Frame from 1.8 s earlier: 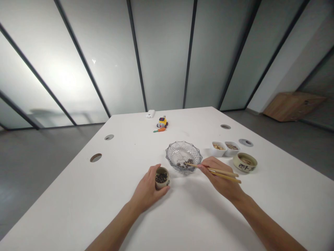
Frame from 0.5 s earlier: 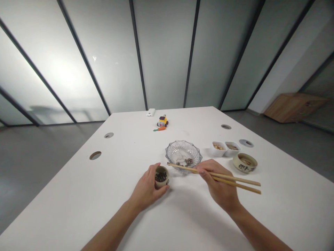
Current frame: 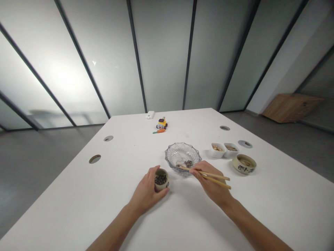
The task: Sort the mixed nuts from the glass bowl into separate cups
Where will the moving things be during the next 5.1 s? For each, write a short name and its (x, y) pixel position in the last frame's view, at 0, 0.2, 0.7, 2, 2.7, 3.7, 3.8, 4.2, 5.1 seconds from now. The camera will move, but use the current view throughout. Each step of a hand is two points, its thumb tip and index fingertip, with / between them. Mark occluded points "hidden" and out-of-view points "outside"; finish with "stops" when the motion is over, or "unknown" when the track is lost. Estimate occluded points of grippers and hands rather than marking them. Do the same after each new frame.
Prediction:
pair of wooden chopsticks: (204, 175) (203, 175) (213, 174) (204, 174) (199, 166) (200, 176) (205, 171) (209, 168) (211, 172)
right hand: (192, 170)/(192, 175) (190, 171)/(190, 176) (198, 167)/(195, 171) (192, 170)/(191, 173) (188, 164)/(187, 167) (188, 169)/(188, 174) (190, 166)/(191, 167) (197, 164)/(198, 166) (198, 168)/(199, 173)

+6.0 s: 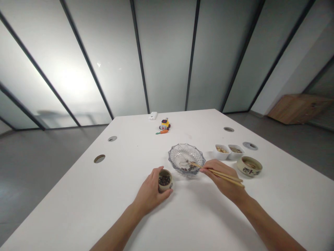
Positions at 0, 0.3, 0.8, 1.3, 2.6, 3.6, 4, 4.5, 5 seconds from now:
pair of wooden chopsticks: (217, 173) (217, 173) (214, 174) (215, 175) (217, 168) (211, 170) (210, 169) (207, 172) (207, 171)
right hand: (202, 169)/(203, 173) (203, 169)/(202, 171) (201, 169)/(201, 173) (202, 170)/(201, 172) (207, 164)/(208, 169) (201, 166)/(200, 168) (199, 166)/(199, 169) (198, 168)/(197, 171) (198, 168)/(195, 168)

